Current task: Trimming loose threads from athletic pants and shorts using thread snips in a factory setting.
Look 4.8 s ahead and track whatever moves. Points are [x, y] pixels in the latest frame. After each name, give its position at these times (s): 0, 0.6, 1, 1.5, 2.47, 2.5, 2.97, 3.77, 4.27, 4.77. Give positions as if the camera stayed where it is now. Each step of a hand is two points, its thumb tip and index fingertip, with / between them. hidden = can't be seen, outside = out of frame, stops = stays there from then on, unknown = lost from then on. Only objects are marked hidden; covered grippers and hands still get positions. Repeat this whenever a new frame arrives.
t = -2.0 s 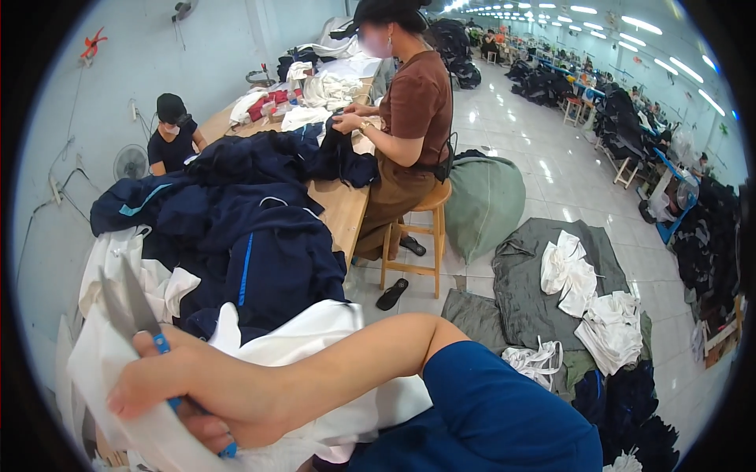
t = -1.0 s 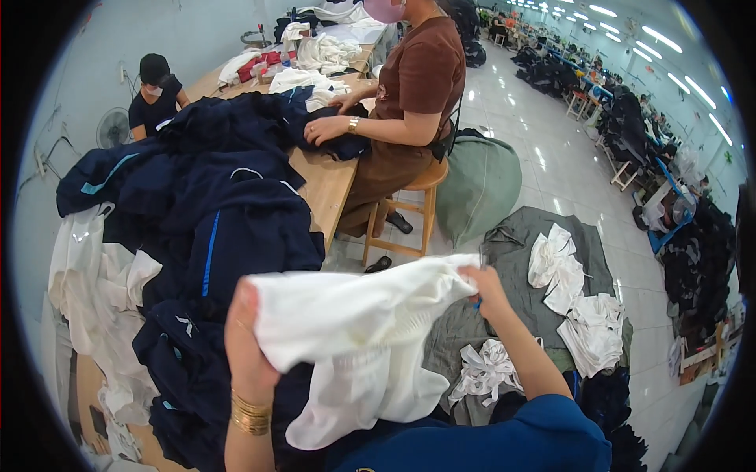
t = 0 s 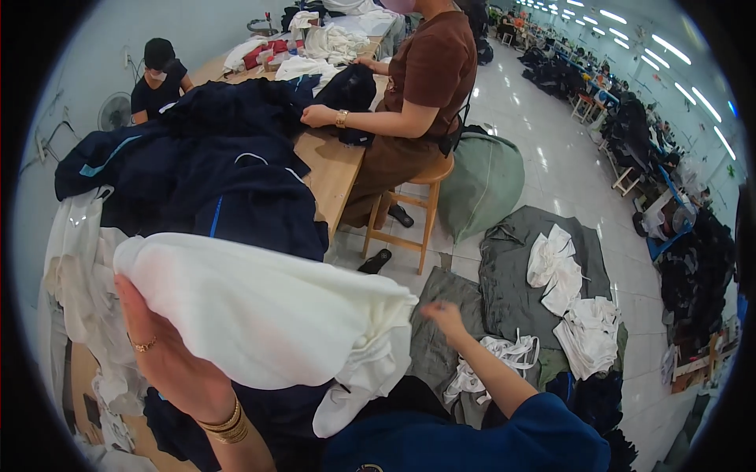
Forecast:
blue-handled thread snips: hidden hidden [413, 269] [396, 272] [367, 277] [360, 290] [412, 274] hidden hidden [472, 271]
plain white shorts: [283, 319] [237, 355] [352, 394] [349, 363] [377, 430] [382, 426] [345, 351] [460, 293] [480, 299] [385, 293]
left hand: [126, 301]/[147, 249] [157, 332]/[162, 293] [395, 366]/[403, 328] [358, 312]/[358, 311] [353, 337]/[371, 315] [351, 340]/[368, 317] [343, 349]/[346, 314] [368, 312]/[380, 312] [445, 375]/[461, 369] [402, 309]/[405, 306]
right hand: [424, 309]/[427, 311] [442, 273]/[420, 273] [400, 299]/[388, 292] [372, 327]/[373, 294] [352, 300]/[352, 295] [351, 300]/[350, 293] [394, 264]/[380, 275] [583, 193]/[564, 184] [561, 211]/[550, 199] [453, 272]/[443, 269]

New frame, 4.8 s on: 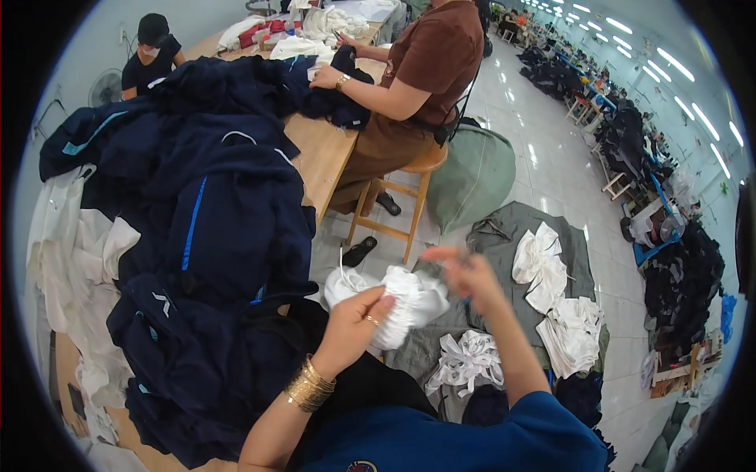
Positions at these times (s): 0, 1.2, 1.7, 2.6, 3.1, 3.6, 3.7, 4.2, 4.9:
blue-handled thread snips: [465, 265] [446, 353] [433, 340] [404, 313] [261, 320] [169, 332] [159, 333] [182, 377] [202, 355]
plain white shorts: [396, 301] [414, 357] [504, 302] [477, 304] stops
crumpled navy athletic garments: [201, 366] [201, 366] [201, 366] [201, 366] [200, 387] [175, 395] [173, 396] [193, 398] [185, 405]
white shorts with navy stripe: [80, 313] [80, 313] [80, 313] [80, 313] [80, 313] [80, 313] [80, 313] [80, 313] [83, 335]
left hand: [393, 303]/[395, 299] [369, 362]/[369, 346] [373, 390]/[377, 374] [329, 430]/[329, 408] [307, 409]/[315, 405] [165, 412]/[166, 406] [139, 413]/[139, 411] [163, 447]/[160, 445] [109, 401]/[110, 400]
right hand: [446, 265]/[435, 261] [429, 333]/[435, 339] [567, 290]/[565, 299] [393, 321]/[389, 316] [249, 331]/[228, 292] [163, 342]/[148, 332] [160, 340]/[144, 329] [178, 383]/[167, 373] [202, 369]/[185, 354]

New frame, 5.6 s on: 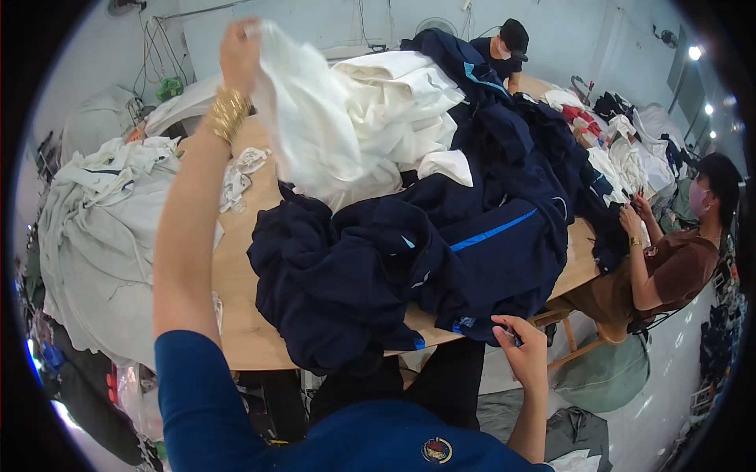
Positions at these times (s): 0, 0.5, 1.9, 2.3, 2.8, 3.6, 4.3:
blue-handled thread snips: [510, 335] [436, 246] [509, 286] [509, 302] [488, 296] [553, 278] [545, 266]
white shorts with navy stripe: [313, 124] [268, 166] [398, 239] [401, 236] [384, 251] [383, 260] [394, 265]
right hand: [495, 330]/[498, 318] [408, 265]/[425, 201] [496, 276]/[501, 270] [495, 293]/[499, 294] [470, 288]/[468, 285] [547, 264]/[546, 265] [532, 255]/[535, 249]

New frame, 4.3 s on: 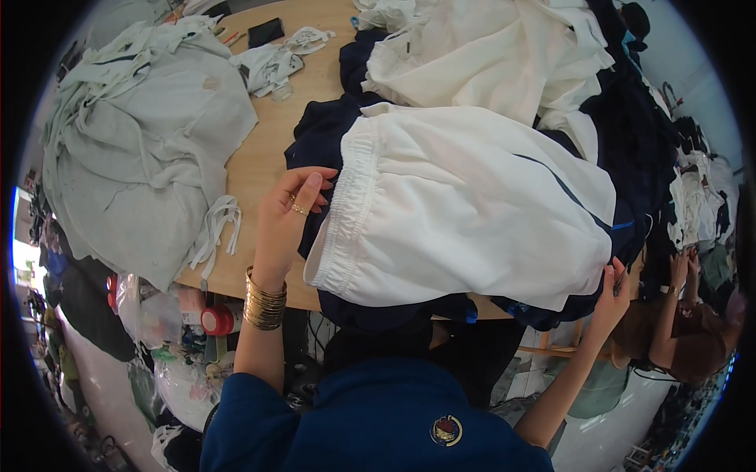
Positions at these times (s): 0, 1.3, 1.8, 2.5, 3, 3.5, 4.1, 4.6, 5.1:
blue-handled thread snips: [617, 283] [507, 268] [627, 254] [701, 83] [615, 253] [577, 299] [596, 320] [595, 266] [602, 266]
white shorts with navy stripe: [461, 206] [488, 215] [471, 217] [514, 62] [528, 185] [480, 217] [458, 218] [437, 206] [442, 206]
left hand: [315, 177]/[330, 174] [435, 265]/[436, 227] [359, 225]/[361, 195] outside [315, 137]/[325, 116] [324, 270]/[316, 227] [319, 279]/[325, 254] [319, 171]/[314, 145] [274, 137]/[274, 149]
right hand: [611, 267]/[613, 259] [477, 254]/[475, 259] [609, 239]/[620, 230] [702, 96]/[696, 96] [603, 249]/[601, 253] [574, 293]/[569, 293] [583, 308]/[583, 307] [583, 255]/[584, 246] [589, 250]/[588, 240]

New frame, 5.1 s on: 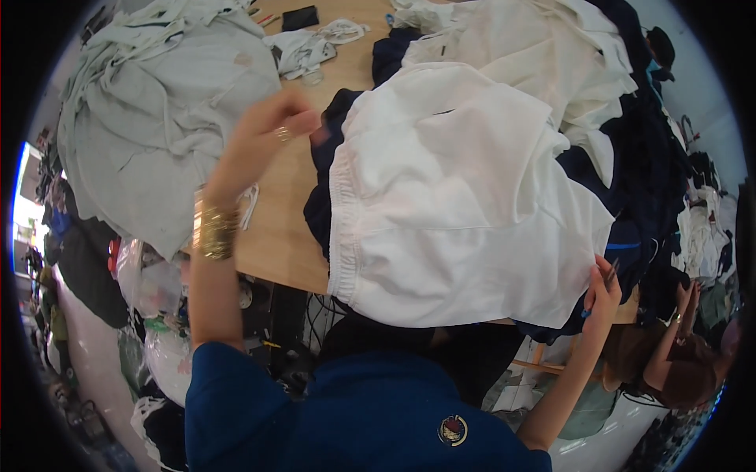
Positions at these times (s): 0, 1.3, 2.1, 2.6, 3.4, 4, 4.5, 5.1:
blue-handled thread snips: [605, 281] [468, 273] [533, 285] [547, 297] [527, 297] [539, 298] [521, 280] [491, 341]
white shorts with navy stripe: [455, 206] [459, 205] [499, 223] [503, 230] [489, 223] [491, 221] [483, 216] [467, 219]
left hand: [304, 115]/[301, 128] [423, 312]/[436, 279] [427, 150]/[429, 131] [425, 131]/[422, 137] [357, 90]/[364, 94] [345, 97]/[352, 100] [370, 134]/[367, 135] [479, 167]/[483, 161]
right hand: [594, 264]/[593, 254] [458, 257]/[466, 241] [515, 272]/[504, 274] [533, 283]/[518, 288] [510, 312]/[497, 296] [521, 302]/[512, 301] [501, 278]/[496, 272] [485, 347]/[490, 347]

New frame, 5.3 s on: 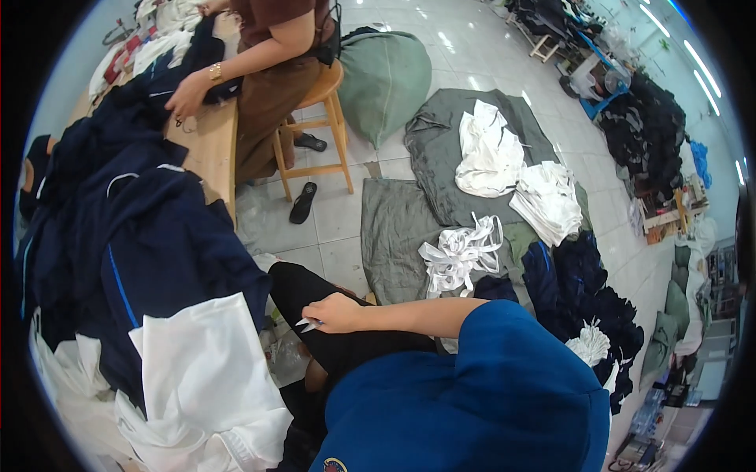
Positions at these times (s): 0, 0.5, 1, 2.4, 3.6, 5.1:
blue-handled thread snips: [311, 323] [308, 319] [306, 318] [322, 303] [176, 300] [208, 325]
white shorts with navy stripe: [207, 389] [203, 392] [201, 392] [219, 400] [203, 435] [190, 408]
left hand: [164, 398]/[161, 383] [163, 382]/[163, 369] [167, 380]/[168, 370] outside outside outside
right hand: [315, 324]/[312, 318] [313, 319]/[309, 313] [312, 319]/[309, 313] [320, 305]/[314, 300] [169, 311]/[164, 313] [206, 337]/[201, 328]

